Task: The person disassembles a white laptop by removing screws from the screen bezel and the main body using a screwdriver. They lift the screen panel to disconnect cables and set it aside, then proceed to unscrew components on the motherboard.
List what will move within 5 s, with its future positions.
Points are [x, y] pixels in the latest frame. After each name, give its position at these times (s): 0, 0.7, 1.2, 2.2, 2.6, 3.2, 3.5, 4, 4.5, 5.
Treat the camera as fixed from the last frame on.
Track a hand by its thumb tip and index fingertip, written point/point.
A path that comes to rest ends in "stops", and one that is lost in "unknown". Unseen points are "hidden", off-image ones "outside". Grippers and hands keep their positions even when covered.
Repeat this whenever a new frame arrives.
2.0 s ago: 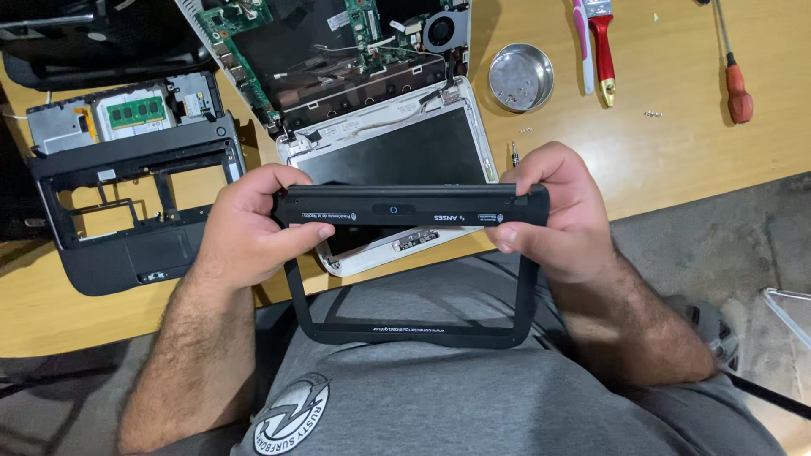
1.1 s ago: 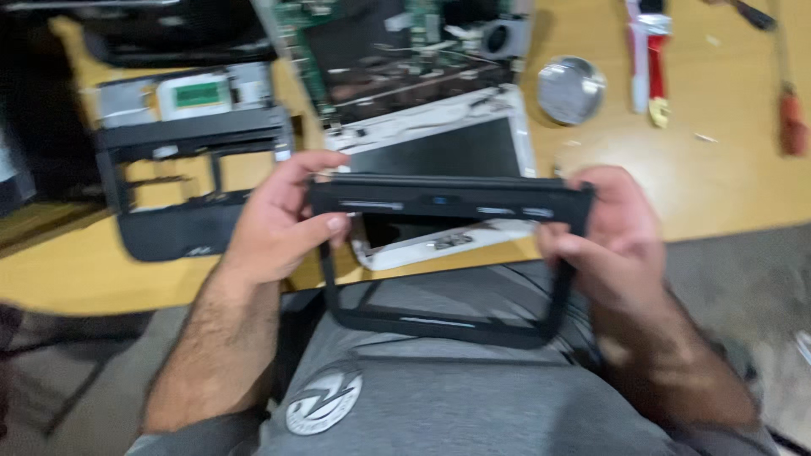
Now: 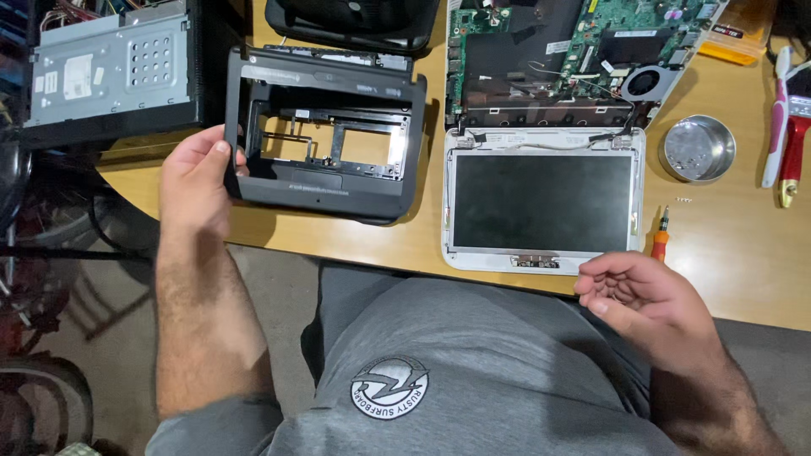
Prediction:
black plastic screen bezel: [324, 134] [332, 140] [327, 120] [331, 99] [333, 95] [330, 93] [328, 94] [323, 103] stops
small orange and red precision screwdriver: [660, 241] [660, 241] [660, 241] [660, 241] [660, 241] [660, 241] [660, 241] [665, 250] [671, 261] [728, 97]
left hand: [226, 144]/[230, 128] [350, 222]/[324, 150] [335, 190]/[334, 158] [366, 222]/[346, 148] [369, 221]/[350, 141] [358, 215]/[341, 140] [362, 210]/[341, 137] [470, 255]/[475, 214] [550, 225]/[568, 183] [501, 84]/[519, 68]
right hand: [595, 306]/[586, 270] [591, 309]/[583, 276] [591, 313]/[584, 279] [596, 306]/[589, 274] [614, 300]/[613, 271] [670, 265]/[675, 257] [671, 258]/[674, 257] [635, 254]/[647, 232] [668, 277]/[657, 252] [737, 132]/outside

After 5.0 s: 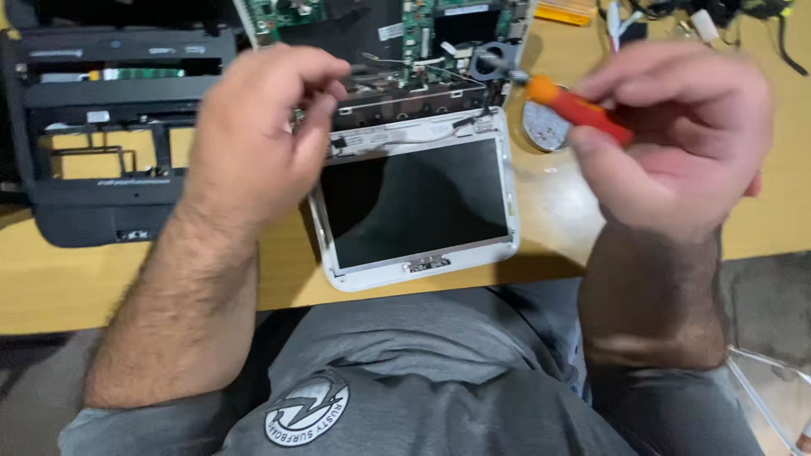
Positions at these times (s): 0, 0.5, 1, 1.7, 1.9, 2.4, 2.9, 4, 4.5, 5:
small orange and red precision screwdriver: [558, 98] [290, 130] [260, 158] [231, 169] [251, 163] [246, 158] [258, 161] [241, 165] [260, 170] [247, 159]
left hand: [330, 93]/[345, 71] [267, 142]/[279, 133] [267, 133]/[283, 134] [282, 159]/[290, 152] [291, 152]/[298, 154] [302, 168]/[298, 157] [331, 177]/[292, 152] [299, 173]/[285, 128] [321, 177]/[304, 139] [297, 161]/[288, 135]
right hand: [576, 126]/[636, 93] [339, 116]/[341, 93] [323, 156]/[325, 139] [306, 174]/[289, 161] [311, 164]/[303, 136] [295, 152]/[290, 149] [295, 195]/[299, 164] [293, 162]/[286, 145] [286, 196]/[290, 158] [305, 153]/[290, 146]

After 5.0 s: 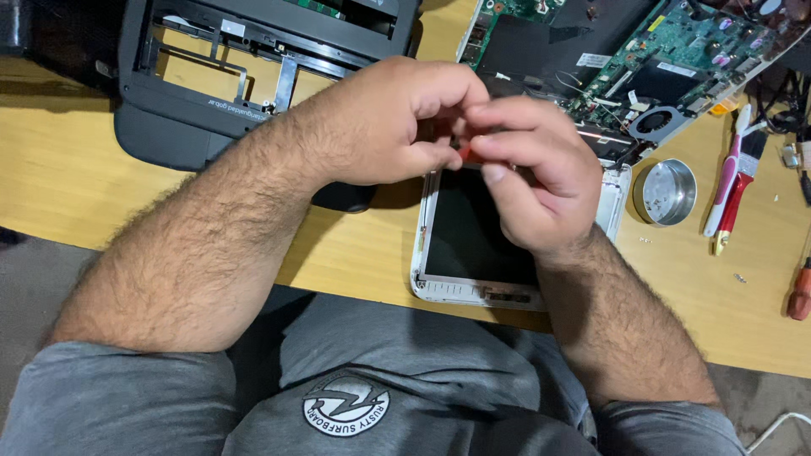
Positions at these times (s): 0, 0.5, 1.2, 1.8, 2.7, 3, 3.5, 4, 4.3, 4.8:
small orange and red precision screwdriver: [466, 151] [470, 156] [473, 157] [459, 128] [452, 96] [453, 99] [426, 98] [399, 91] [409, 100] [423, 106]
left hand: [458, 159]/[472, 132] [469, 178]/[471, 134] [474, 191]/[471, 151] [455, 152]/[455, 134] [448, 109]/[442, 69] [448, 111]/[442, 72] [430, 112]/[415, 68] [395, 106]/[387, 62] [406, 113]/[402, 73] [425, 118]/[420, 84]
right hand: [490, 158]/[478, 145] [481, 165]/[488, 143] [466, 170]/[504, 173] [534, 138]/[551, 129] [522, 151]/[523, 123] [518, 145]/[520, 128] [517, 146]/[526, 136] [740, 237]/[751, 226] outside [756, 203]/[763, 202]

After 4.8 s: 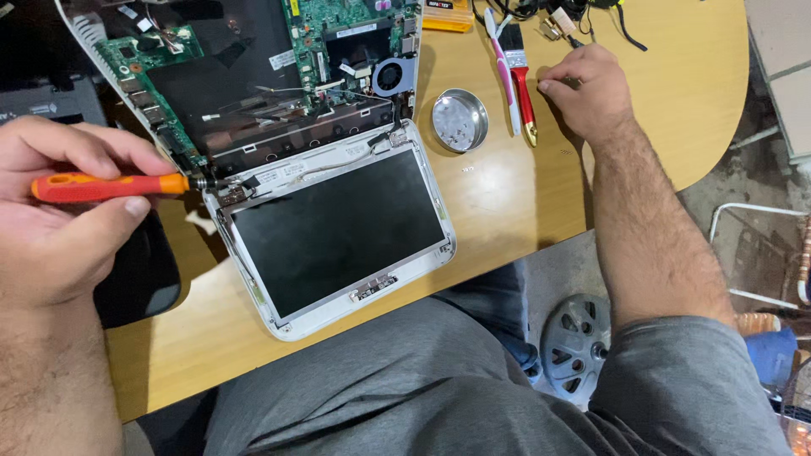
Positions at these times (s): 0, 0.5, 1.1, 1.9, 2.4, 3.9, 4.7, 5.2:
small orange and red precision screwdriver: [130, 186] [135, 189] [218, 205] [249, 326] [244, 333] [226, 341] [222, 345] [257, 342]
left hand: [146, 194]/[105, 171] [149, 196]/[112, 172] [227, 225]/[235, 186] [231, 233]/[236, 228] [231, 231]/[236, 226] [231, 230]/[233, 225] [211, 343]/[193, 331] [272, 338]/[219, 336]
right hand: [541, 83]/[545, 79] [545, 76]/[547, 71] [249, 234]/[219, 157] [251, 346]/[220, 328] [244, 351]/[216, 335] [256, 379]/[248, 361] [241, 333]/[222, 346] [249, 363]/[237, 353]

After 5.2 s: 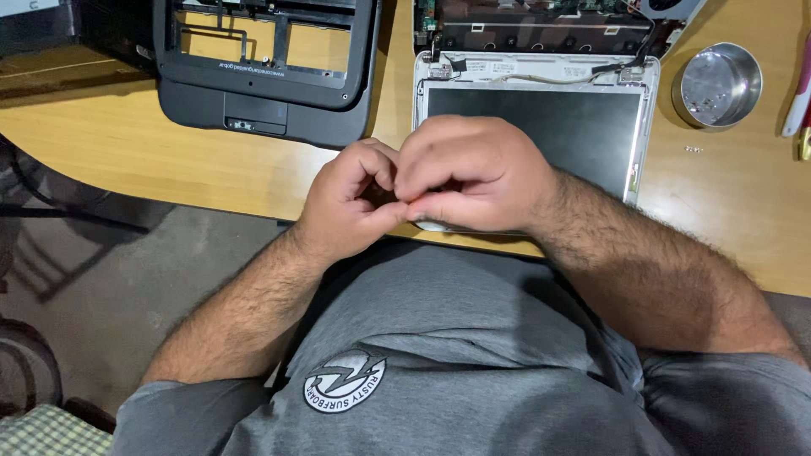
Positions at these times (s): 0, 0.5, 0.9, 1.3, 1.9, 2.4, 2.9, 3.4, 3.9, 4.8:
small orange and red precision screwdriver: [413, 201] [414, 205] [411, 208] [407, 204] [400, 199] [385, 183] [350, 147] [376, 144] [374, 142] [391, 128]
tiny silver screw: hidden hidden hidden hidden hidden hidden [417, 143] [449, 135] [446, 130] hidden
left hand: [421, 209]/[384, 184] [413, 201]/[383, 192] [412, 200]/[384, 195] [417, 207]/[386, 189] [423, 209]/[415, 192] [417, 198]/[392, 177] [362, 155]/[327, 139] [395, 156]/[352, 147] [392, 151]/[349, 145] [408, 131]/[390, 120]
right hand: [404, 211]/[400, 195] [421, 182]/[394, 197] [409, 195]/[391, 203] [403, 219]/[397, 211] [472, 110]/[460, 90] [453, 130]/[443, 100] [449, 121]/[436, 111] [452, 134]/[440, 121] [443, 151]/[443, 129] [451, 102]/[451, 103]

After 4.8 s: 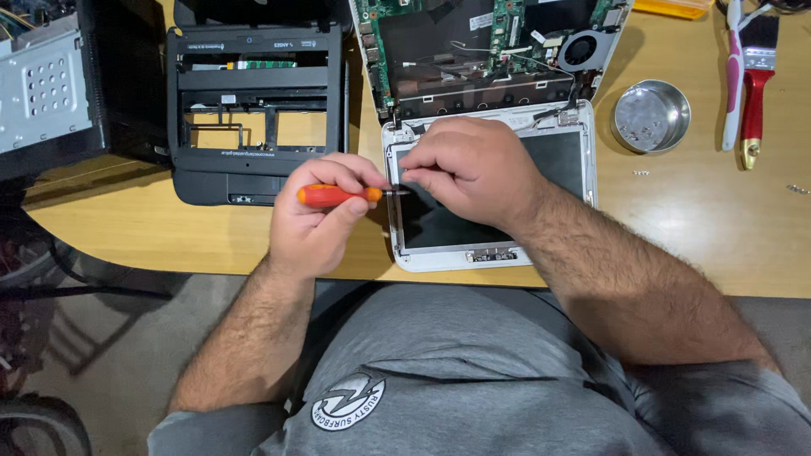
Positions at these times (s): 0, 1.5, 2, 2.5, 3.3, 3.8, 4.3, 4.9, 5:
small orange and red precision screwdriver: [352, 195] [394, 161] [418, 132] [424, 137] [426, 140] [464, 189] [653, 108] [634, 103] [633, 102]
left hand: [366, 196]/[352, 189] [410, 173]/[400, 159] [448, 133]/[435, 126] [456, 140]/[442, 129] [458, 143]/[443, 133] [473, 227]/[498, 166] [511, 221]/[516, 164] [534, 230]/[547, 172] [525, 231]/[538, 173]
right hand: [402, 167]/[402, 167] [570, 159]/[543, 161] outside [807, 93]/outside outside [569, 232]/[573, 170] [684, 121]/[699, 87] [616, 102]/[638, 79] [616, 102]/[637, 80]

